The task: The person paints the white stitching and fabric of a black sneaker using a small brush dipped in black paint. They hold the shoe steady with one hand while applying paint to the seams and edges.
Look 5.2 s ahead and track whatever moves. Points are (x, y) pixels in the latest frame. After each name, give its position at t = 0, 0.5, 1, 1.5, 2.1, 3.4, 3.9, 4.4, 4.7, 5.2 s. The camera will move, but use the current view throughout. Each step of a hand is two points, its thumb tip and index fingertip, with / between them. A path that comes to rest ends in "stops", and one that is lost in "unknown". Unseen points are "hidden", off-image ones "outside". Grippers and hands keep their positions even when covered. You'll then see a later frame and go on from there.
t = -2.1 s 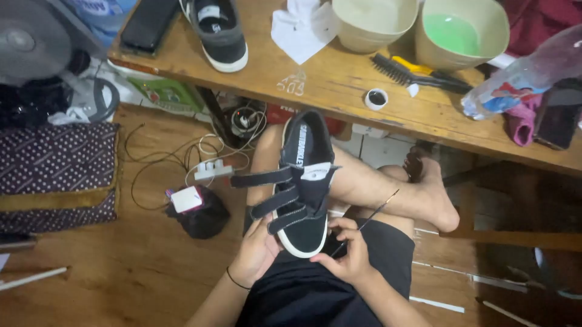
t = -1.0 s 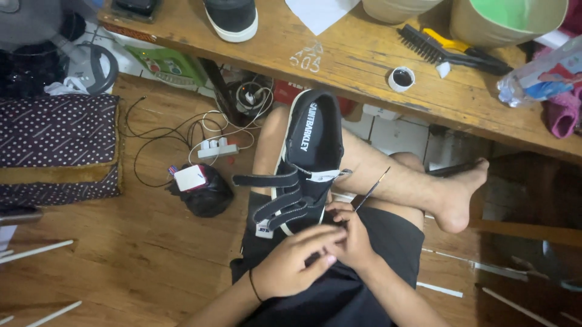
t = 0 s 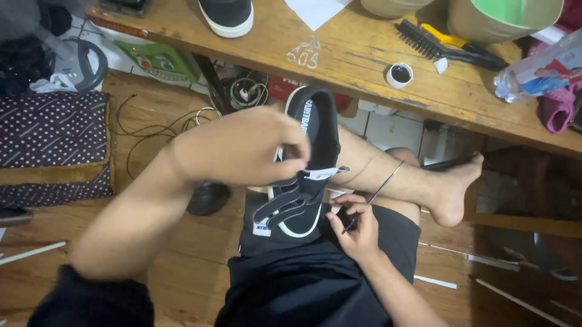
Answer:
thin black paintbrush: (374, 197) (372, 196) (358, 225) (491, 219) (476, 78) (491, 79) (380, 160) (364, 158) (360, 159) (366, 161)
left hand: (303, 164)/(301, 168) (337, 175)/(313, 172) (328, 142)/(307, 149) (331, 148)/(311, 148) (327, 146)/(309, 140) (329, 139)/(319, 146) (332, 140)/(332, 145) stops
right hand: (329, 215)/(350, 213) (333, 213)/(350, 214) (336, 218)/(345, 217) (516, 272)/(497, 233) (465, 74)/(487, 75) (522, 97)/(522, 82) (380, 163)/(397, 158) (362, 162)/(377, 155) stops

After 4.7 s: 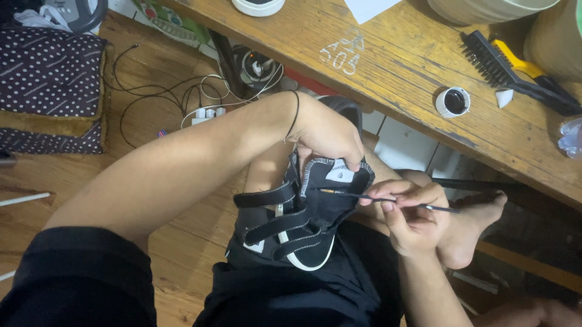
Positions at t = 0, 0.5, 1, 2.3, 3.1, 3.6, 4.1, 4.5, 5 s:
thin black paintbrush: (387, 200) (392, 203) (390, 202) (529, 133) (567, 172) (396, 213) (390, 211) stops
left hand: (359, 172)/(354, 170) (358, 170)/(352, 169) (359, 172)/(351, 172) (353, 166)/(341, 174) (353, 167)/(347, 179) (353, 170)/(347, 178) (356, 168)/(349, 168) stops
right hand: (382, 202)/(402, 201) (382, 203)/(405, 199) (383, 201)/(405, 198) (528, 120)/(543, 138) (567, 162)/(574, 173) (395, 212)/(413, 214) (385, 212)/(402, 208) (389, 212)/(405, 209) (391, 213)/(408, 211)

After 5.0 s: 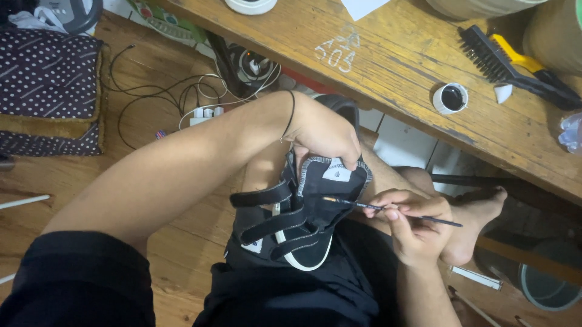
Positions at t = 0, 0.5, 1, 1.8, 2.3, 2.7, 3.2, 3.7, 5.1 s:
thin black paintbrush: (391, 212) (388, 212) (387, 213) (391, 218) (396, 219) (387, 227) (551, 221) (513, 140) (390, 222)
left hand: (354, 166)/(348, 165) (356, 167)/(350, 165) (358, 170)/(352, 166) (351, 167)/(339, 166) (350, 166)/(342, 174) (351, 167)/(339, 174) (352, 166)/(334, 170) (351, 165)/(339, 175) (355, 165)/(349, 165)
right hand: (390, 211)/(407, 208) (388, 212)/(404, 209) (381, 211)/(397, 212) (390, 217)/(404, 217) (387, 211)/(376, 222) (382, 234)/(395, 232) (527, 192)/(565, 206) (513, 140)/(520, 150) (385, 223)/(401, 228)

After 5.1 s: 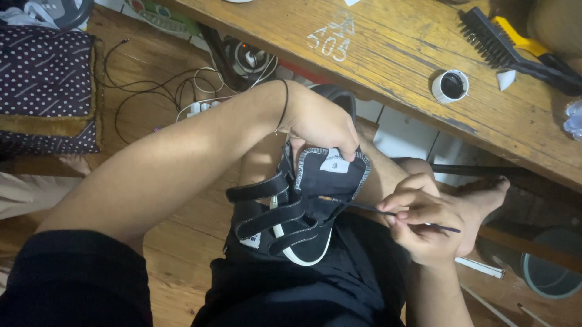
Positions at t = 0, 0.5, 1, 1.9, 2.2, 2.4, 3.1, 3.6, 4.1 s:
thin black paintbrush: (388, 213) (388, 212) (389, 209) (383, 209) (385, 208) (387, 209) (545, 145) (527, 115) (532, 124)
left hand: (352, 155)/(346, 156) (354, 158)/(347, 158) (348, 153)/(341, 153) (349, 154)/(342, 154) (353, 159)/(346, 158) (354, 159)/(348, 159) (349, 155)/(332, 162) (347, 154)/(336, 164) (348, 154)/(339, 165)
right hand: (384, 214)/(400, 219) (383, 213)/(401, 213) (388, 208)/(404, 209) (382, 207)/(399, 210) (384, 205)/(399, 210) (386, 208)/(401, 211) (553, 134)/(567, 156) (527, 106)/(539, 121) (530, 112)/(544, 127)

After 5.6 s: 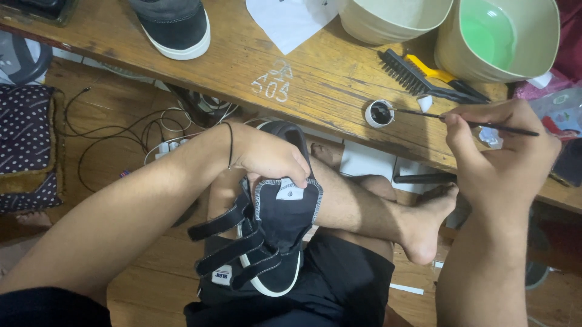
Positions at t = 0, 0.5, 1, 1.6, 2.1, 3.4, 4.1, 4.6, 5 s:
thin black paintbrush: (464, 122) (455, 124) (455, 211) (342, 243) (346, 262) (337, 277) stops
right hand: (455, 110)/(469, 117) (450, 117)/(462, 123) (450, 204)/(448, 204) (341, 243)/(353, 245) (338, 261)/(352, 267) (329, 275)/(350, 287) (331, 278)/(347, 289) (333, 279)/(347, 288) (336, 276)/(345, 282)

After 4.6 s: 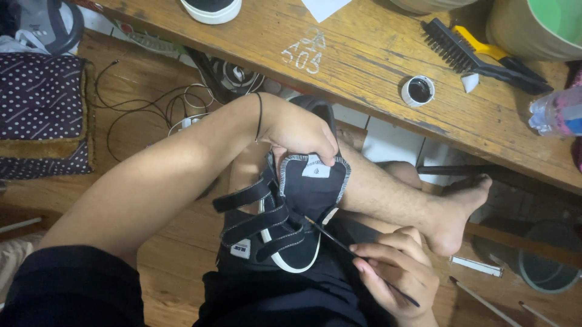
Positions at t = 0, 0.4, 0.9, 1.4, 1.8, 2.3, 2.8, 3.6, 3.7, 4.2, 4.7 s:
thin black paintbrush: (362, 261) (362, 259) (514, 172) (486, 126) (512, 132) (409, 233) (372, 242) (368, 234) (366, 231) (363, 239) (364, 239)
left hand: (332, 163)/(318, 170) (330, 163)/(320, 175) (330, 163)/(318, 174) (327, 165)/(313, 170) (328, 164)/(315, 170) (330, 165)/(315, 169) (334, 165)/(310, 152) (335, 162)/(316, 165) (334, 162)/(317, 162) (334, 163)/(323, 173) (333, 163)/(325, 174)
right hand: (356, 260)/(370, 270) (359, 258)/(368, 265) (524, 162)/(533, 184) (490, 112)/(497, 132) (520, 118)/(530, 140) (421, 236)/(431, 235) (372, 245)/(385, 244) (365, 235)/(381, 235) (363, 234)/(377, 233) (358, 240)/(373, 245) (360, 241)/(375, 246)

